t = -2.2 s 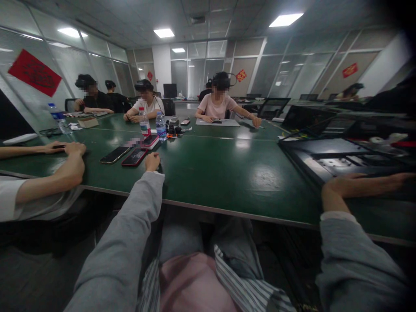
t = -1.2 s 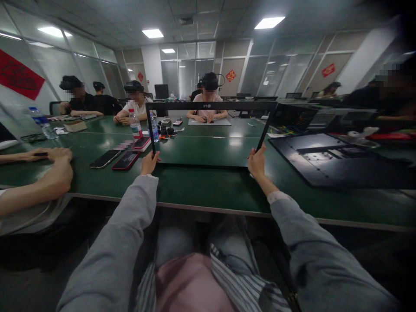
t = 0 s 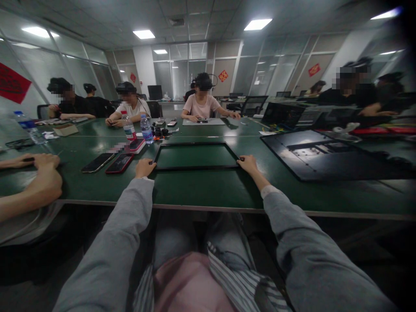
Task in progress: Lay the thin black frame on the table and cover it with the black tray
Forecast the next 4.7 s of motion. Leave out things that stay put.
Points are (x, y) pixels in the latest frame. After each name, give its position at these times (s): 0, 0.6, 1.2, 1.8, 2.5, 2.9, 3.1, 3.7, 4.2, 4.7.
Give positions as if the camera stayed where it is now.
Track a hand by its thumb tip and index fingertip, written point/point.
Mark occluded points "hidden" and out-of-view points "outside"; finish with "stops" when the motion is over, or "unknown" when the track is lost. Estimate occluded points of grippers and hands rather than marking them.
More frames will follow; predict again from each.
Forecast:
thin black frame: (196, 155) (197, 155) (201, 133) (199, 133) (196, 148) (196, 155) stops
left hand: (155, 163)/(153, 161) (155, 163)/(155, 162) (151, 153)/(148, 148) (151, 154)/(146, 150) (153, 159)/(153, 158) (155, 163)/(155, 164) stops
right hand: (238, 161)/(239, 158) (239, 160)/(238, 158) (245, 150)/(247, 146) (242, 150)/(242, 151) (241, 156)/(242, 154) (239, 160)/(239, 160) stops

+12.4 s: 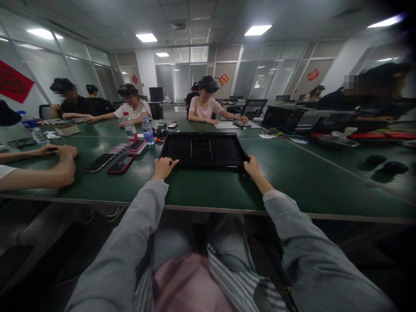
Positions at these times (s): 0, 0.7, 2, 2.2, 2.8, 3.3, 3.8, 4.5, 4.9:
left hand: (177, 161)/(173, 165) (159, 159)/(155, 157) stops

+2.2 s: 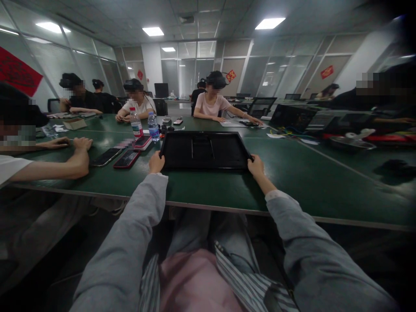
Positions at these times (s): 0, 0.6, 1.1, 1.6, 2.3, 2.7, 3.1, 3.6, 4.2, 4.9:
left hand: (163, 156)/(161, 152) (163, 156)/(161, 152) (163, 156)/(161, 152) (163, 155)/(160, 151) (160, 156)/(159, 153) (161, 156)/(159, 153) (159, 156)/(156, 154) (162, 154)/(159, 152) (159, 156)/(158, 154) (191, 157)/(188, 149)
right hand: (249, 160)/(249, 155) (249, 160)/(249, 155) (249, 160)/(249, 155) (251, 159)/(250, 154) (248, 160)/(248, 156) (248, 161)/(248, 156) (245, 159)/(244, 154) (245, 159)/(245, 153) (245, 159)/(244, 153) (207, 157)/(208, 150)

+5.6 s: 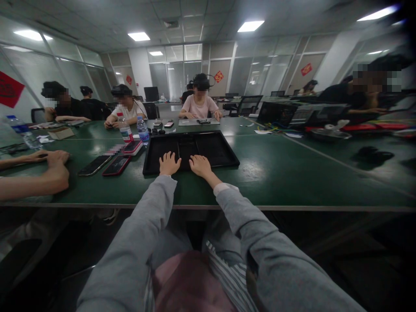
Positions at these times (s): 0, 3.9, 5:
left hand: (180, 159)/(175, 154) (144, 156)/(139, 154) (151, 165)/(148, 164)

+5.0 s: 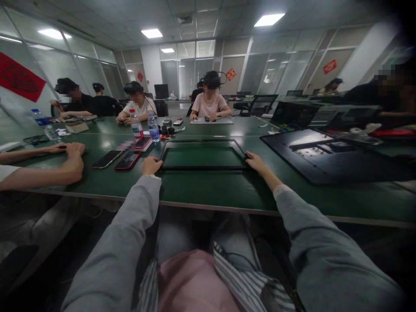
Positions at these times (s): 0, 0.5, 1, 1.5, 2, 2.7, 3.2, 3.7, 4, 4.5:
thin black frame: (203, 154) (203, 155) (203, 156) (201, 155) (201, 155) (202, 156) (203, 144) (206, 131) (202, 137) (201, 153)
left hand: (161, 161)/(158, 161) (161, 162)/(158, 160) (162, 162)/(158, 159) (160, 161)/(158, 159) (160, 161)/(158, 159) (160, 162)/(158, 159) (158, 155)/(158, 150) (156, 151)/(153, 145) (156, 152)/(153, 147) (158, 159)/(157, 160)

